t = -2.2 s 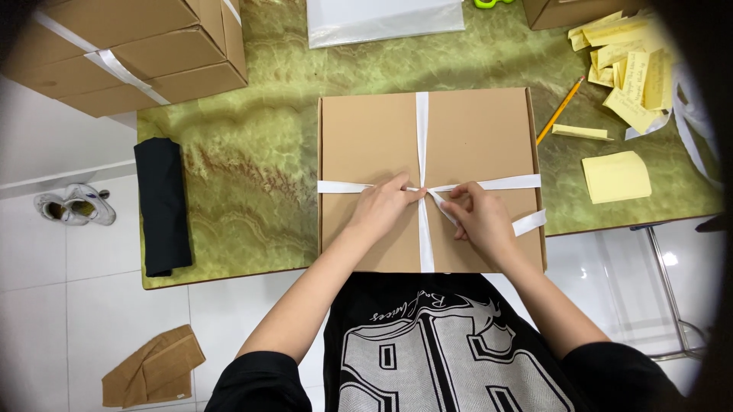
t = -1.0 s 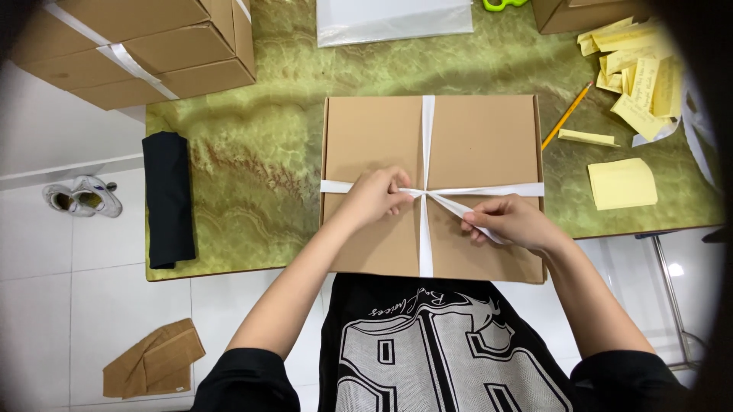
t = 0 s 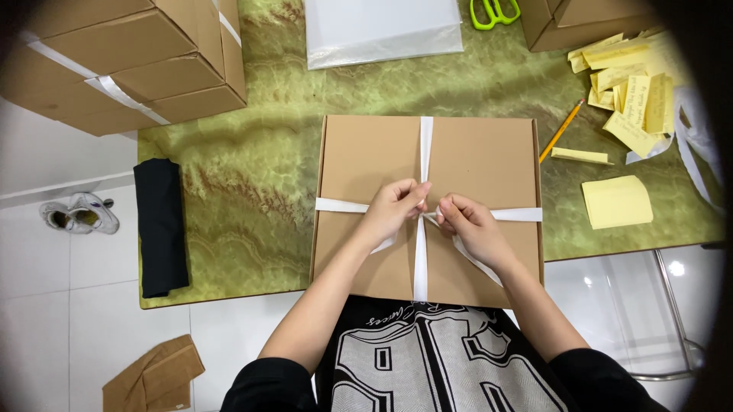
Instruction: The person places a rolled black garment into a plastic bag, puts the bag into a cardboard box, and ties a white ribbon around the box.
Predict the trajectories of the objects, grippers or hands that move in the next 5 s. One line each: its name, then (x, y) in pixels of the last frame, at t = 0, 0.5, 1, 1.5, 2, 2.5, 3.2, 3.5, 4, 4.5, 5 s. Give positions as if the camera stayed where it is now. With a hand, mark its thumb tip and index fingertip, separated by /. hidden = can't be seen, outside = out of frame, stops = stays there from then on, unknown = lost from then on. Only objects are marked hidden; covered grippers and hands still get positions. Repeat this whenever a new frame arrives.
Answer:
left hand: (428, 185)/(421, 205) (427, 205)/(426, 213) (418, 214)/(431, 205) (429, 214)/(435, 208) (429, 211)/(426, 198) (421, 227)/(434, 223) (425, 222)/(434, 223) (422, 228)/(431, 223) (379, 227)/(379, 226) (422, 223)/(418, 208) (436, 204)/(427, 217)
right hand: (441, 201)/(436, 223) (434, 212)/(424, 214) (426, 218)/(409, 210) (423, 223)/(407, 211) (430, 219)/(437, 205) (445, 211)/(449, 196) (438, 218)/(431, 216) (435, 222)/(433, 221) (472, 226)/(470, 223) (483, 197)/(476, 188) (462, 204)/(463, 184)

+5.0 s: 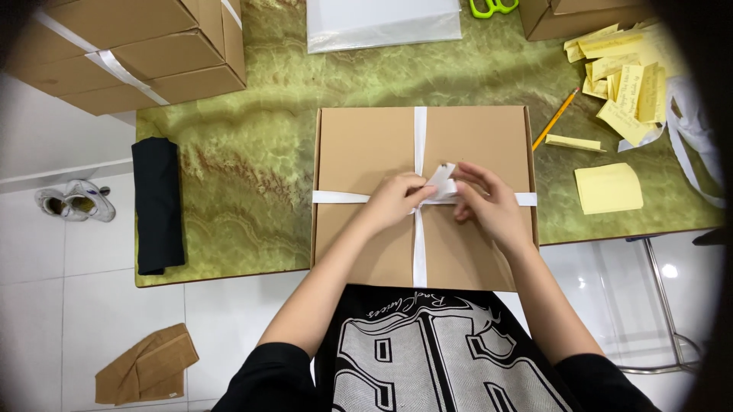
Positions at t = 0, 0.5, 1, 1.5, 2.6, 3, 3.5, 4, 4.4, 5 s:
left hand: (431, 187)/(423, 200) (429, 179)/(431, 178) (423, 191)/(425, 188) (423, 193)/(423, 191) (426, 188)/(420, 187) (401, 216)/(397, 209) (397, 199)/(400, 196) (415, 212)/(413, 205) (399, 209)/(396, 182) (426, 185)/(429, 180)
right hand: (457, 185)/(459, 167) (430, 193)/(434, 185) (434, 204)/(438, 208) (441, 195)/(432, 175) (425, 221)/(429, 219) (429, 204)/(425, 193) (424, 210)/(427, 183) (441, 180)/(439, 172) (439, 208)/(445, 197) (424, 204)/(430, 195)

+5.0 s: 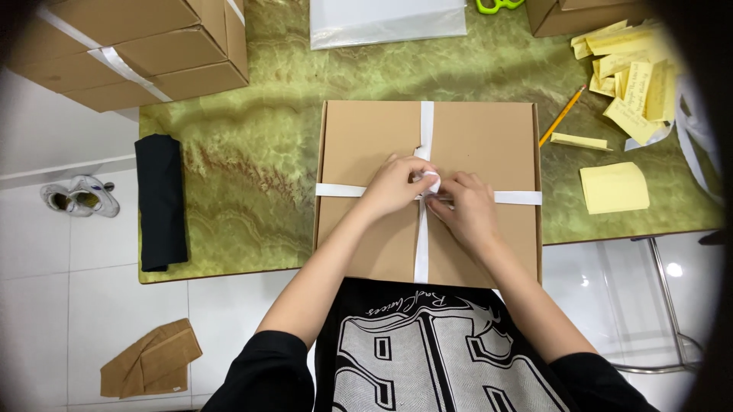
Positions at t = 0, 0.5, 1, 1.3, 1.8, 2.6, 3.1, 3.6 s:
left hand: (432, 185)/(435, 180) (417, 194)/(417, 186) (421, 220)/(420, 214) (429, 212)/(432, 199) (440, 196)/(443, 194) (437, 222)/(438, 214) (407, 184)/(409, 181) (392, 170)/(406, 163)
right hand: (430, 204)/(435, 195) (429, 200)/(432, 197) (426, 197)/(426, 191) (477, 197)/(473, 191) (474, 214)/(473, 208) (463, 162)/(469, 148) (445, 223)/(447, 217) (457, 207)/(455, 198)

